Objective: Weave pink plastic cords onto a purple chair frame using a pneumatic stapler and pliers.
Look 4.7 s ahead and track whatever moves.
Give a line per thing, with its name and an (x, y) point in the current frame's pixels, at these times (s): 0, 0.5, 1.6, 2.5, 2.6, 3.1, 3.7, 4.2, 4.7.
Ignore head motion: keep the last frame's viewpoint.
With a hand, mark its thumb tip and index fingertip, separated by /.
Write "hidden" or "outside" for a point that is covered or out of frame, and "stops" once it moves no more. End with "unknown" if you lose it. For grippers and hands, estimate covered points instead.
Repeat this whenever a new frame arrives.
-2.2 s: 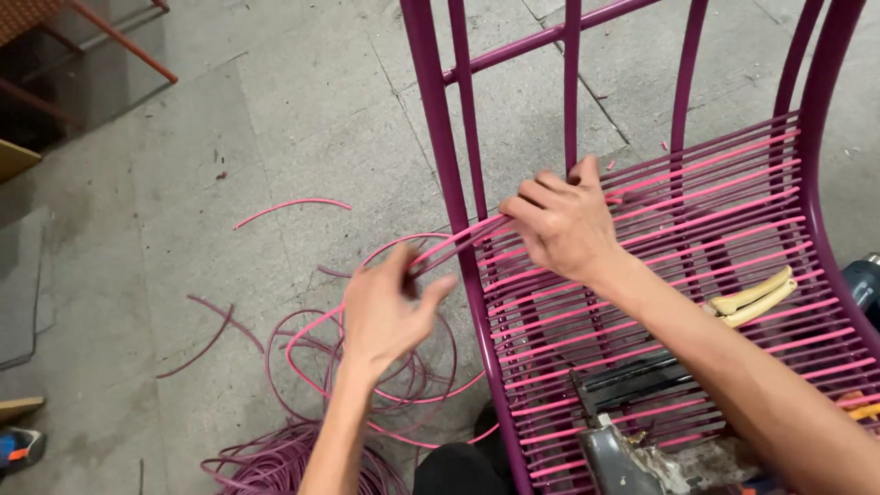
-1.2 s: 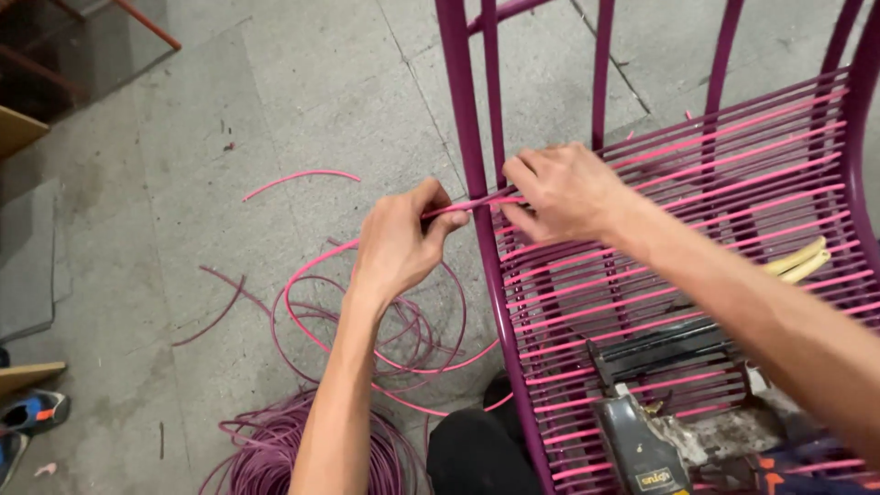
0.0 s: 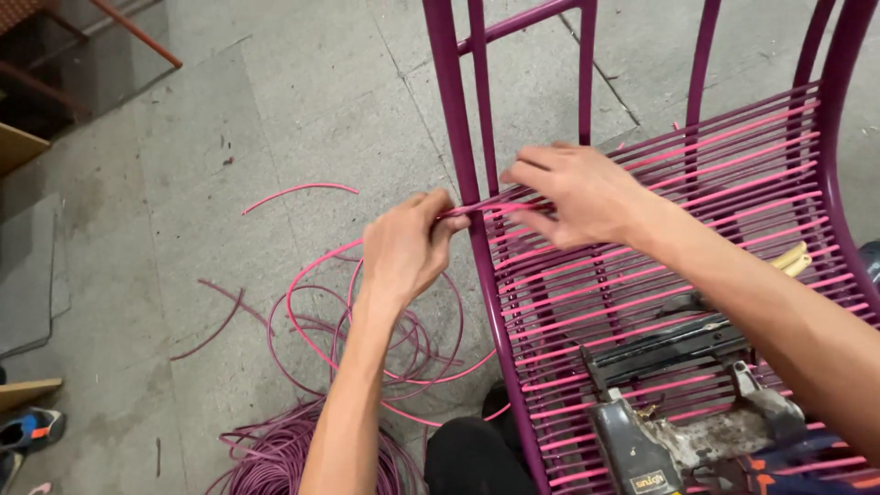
bunch of pink and purple plastic cords: (470, 209) (474, 203) (397, 258) (372, 248) (370, 246) (369, 264) (372, 256) (377, 280) (357, 269)
left hand: (462, 215)/(452, 211) (481, 220)/(454, 212) (474, 221)/(508, 181) (468, 206)/(475, 194) (467, 206)/(476, 193) (454, 210)/(482, 183) (461, 214)/(478, 180) (474, 210)/(484, 189) (473, 227)/(482, 207)
right hand: (517, 219)/(515, 182) (514, 199)/(510, 184) (546, 184)/(528, 170) (520, 179)/(515, 172) (516, 183)/(514, 173) (540, 198)/(525, 168) (514, 180)/(501, 173) (520, 182)/(514, 176) (525, 187)/(507, 181)

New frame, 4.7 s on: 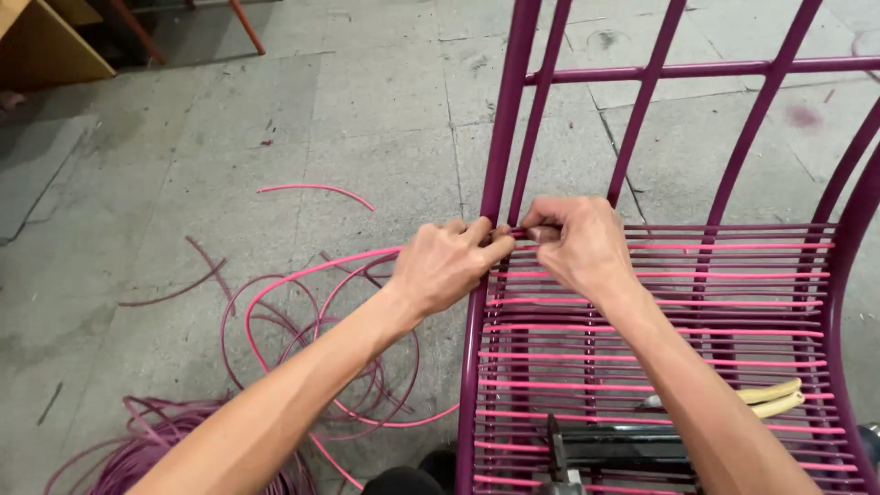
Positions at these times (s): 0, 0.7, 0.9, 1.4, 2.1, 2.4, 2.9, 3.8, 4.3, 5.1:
grey pneumatic stapler: (619, 461) (619, 461) (619, 461) (652, 471) (630, 357) (587, 313) (573, 308) (576, 312) (570, 304) (618, 414)
left hand: (488, 254)/(502, 238) (487, 252)/(502, 237) (488, 252)/(500, 237) (489, 249)/(497, 239) (489, 248)/(484, 246) (493, 252)/(485, 249) (492, 259)/(493, 245) (486, 271)/(496, 246) (489, 266)/(498, 243) (479, 247)/(482, 226)
right hand: (546, 233)/(531, 223) (582, 233)/(560, 191) (635, 277)/(611, 245) outside/(756, 458) (634, 430)/(629, 338) (601, 364)/(600, 294) (589, 355)/(590, 288) (612, 361)/(600, 300) (590, 357)/(592, 301) (634, 464)/(581, 391)

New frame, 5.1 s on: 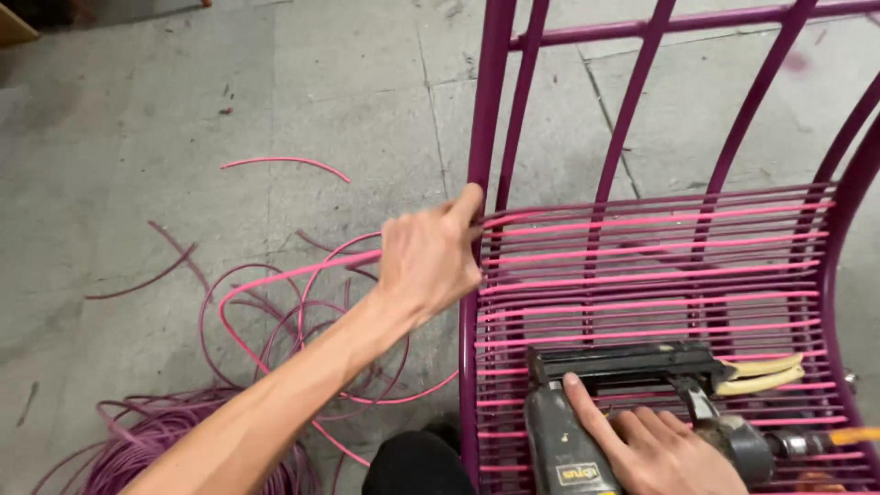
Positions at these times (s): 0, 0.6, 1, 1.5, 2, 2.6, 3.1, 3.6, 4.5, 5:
bunch of pink and purple plastic cords: (344, 261) (351, 256) (369, 279) (371, 256) (367, 265) (375, 264) (374, 260) (382, 260) (410, 279) (423, 278)
grey pneumatic stapler: (619, 410) (628, 426) stops
yellow-handled cutting pliers: (749, 375) (749, 375) (742, 407) (759, 401) (725, 317) (544, 301) (532, 289) (541, 298) (690, 383) (797, 449)
left hand: (471, 239)/(474, 216) (468, 238)/(482, 209) (478, 216)/(475, 208) (503, 212)/(484, 207) (503, 212)/(483, 213) (506, 215)/(487, 216) (502, 216)/(485, 215) (496, 218)/(488, 216) (525, 222)/(513, 208) (517, 206)/(498, 210)
right hand: (629, 451)/(576, 382) outside/(604, 415) (768, 430)/(727, 364) (762, 413)/(750, 382) (691, 322)/(702, 342) (514, 284)/(513, 289) (507, 277)/(525, 268) (507, 272)/(517, 264) (636, 364)/(665, 328) (600, 247)/(606, 216)

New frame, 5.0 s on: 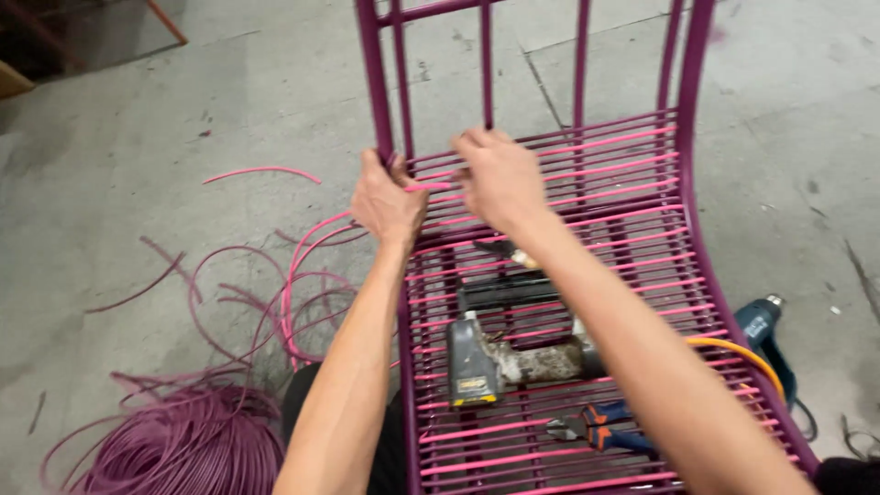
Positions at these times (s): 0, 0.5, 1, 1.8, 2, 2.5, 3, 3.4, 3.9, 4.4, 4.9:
bunch of pink and purple plastic cords: (330, 221) (329, 218) (319, 220) (374, 166) (348, 198) (396, 210) (384, 213) (386, 241) (458, 233) (460, 231) (396, 235)
left hand: (401, 155)/(388, 161) (402, 157)/(387, 161) (420, 141)/(390, 144) (413, 157)/(385, 128) (446, 176)/(443, 139) (513, 223)/(512, 174) (496, 227)/(490, 190) (540, 257)/(525, 229) (462, 157)/(420, 91) (460, 188)/(422, 128) (514, 225)/(503, 223)
right hand: (459, 174)/(455, 147) (466, 176)/(459, 156) (600, 206)/(594, 192) (558, 227)/(555, 212) (540, 198)/(535, 175) (520, 210)/(526, 228) (540, 228)/(532, 255) (567, 251)/(562, 245) (541, 260)/(542, 256) (528, 247)/(528, 246) (582, 219)/(579, 212)

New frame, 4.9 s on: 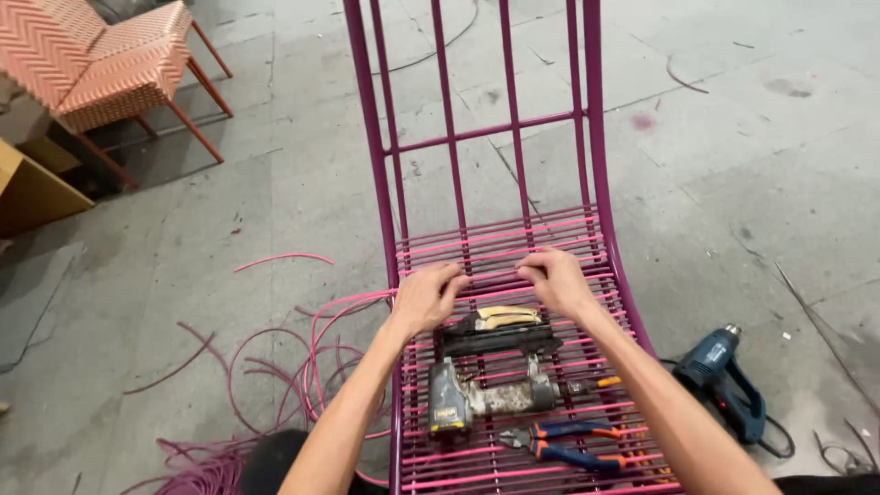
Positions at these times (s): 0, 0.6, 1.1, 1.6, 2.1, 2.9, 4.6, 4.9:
bunch of pink and purple plastic cords: (371, 296) (359, 308) (357, 309) (361, 275) (380, 246) (422, 232) (430, 178) (456, 199)
left hand: (463, 280)/(457, 280) (449, 295)/(441, 297) (450, 300)/(443, 300) (450, 268)/(443, 273) (470, 226)/(470, 227) (524, 243)/(529, 241) unknown
right hand: (522, 272)/(520, 267) (503, 286)/(505, 286) (505, 292)/(507, 291) (507, 279)/(506, 287) (523, 245)/(523, 248) (572, 250)/(561, 250) (732, 196)/(719, 204) (615, 204)/(621, 207)

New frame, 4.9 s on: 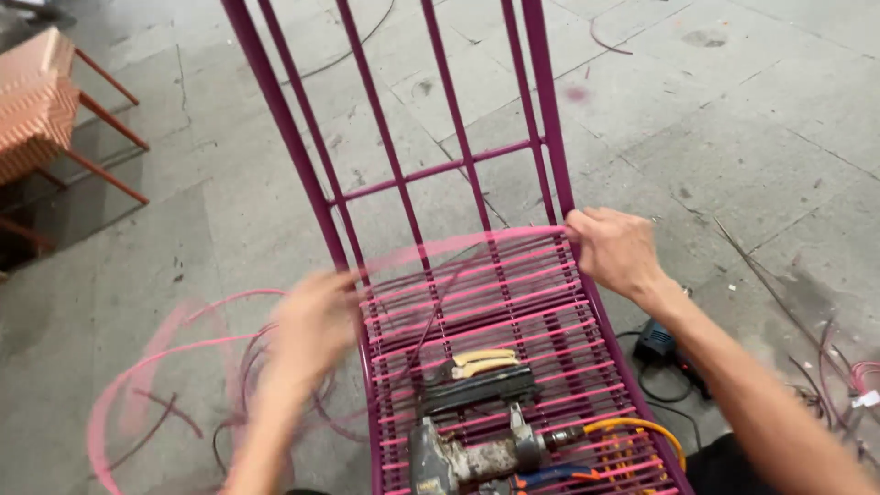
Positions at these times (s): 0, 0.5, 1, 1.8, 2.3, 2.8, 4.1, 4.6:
bunch of pink and purple plastic cords: (406, 254) (389, 304) (383, 292) (378, 276) (371, 283) (380, 274) (381, 281) (388, 279)
yellow-handled cutting pliers: (474, 364) (474, 364) (474, 364) (474, 364) (474, 364) (474, 364) (433, 365) (605, 296)
left hand: (353, 307)/(346, 279) (519, 253)/(519, 253) (520, 243)/(518, 237) (499, 241)/(509, 228) (503, 230)/(509, 225) (507, 222)/(516, 215) (521, 221)/(523, 217) (527, 226)/(531, 222)
right hand: (573, 234)/(579, 237) (544, 228)/(538, 243) (545, 230)/(541, 235) (535, 230)/(539, 220) (536, 229)/(539, 215) (536, 222)/(535, 212) (461, 370)/(440, 347) (587, 300)/(587, 282)

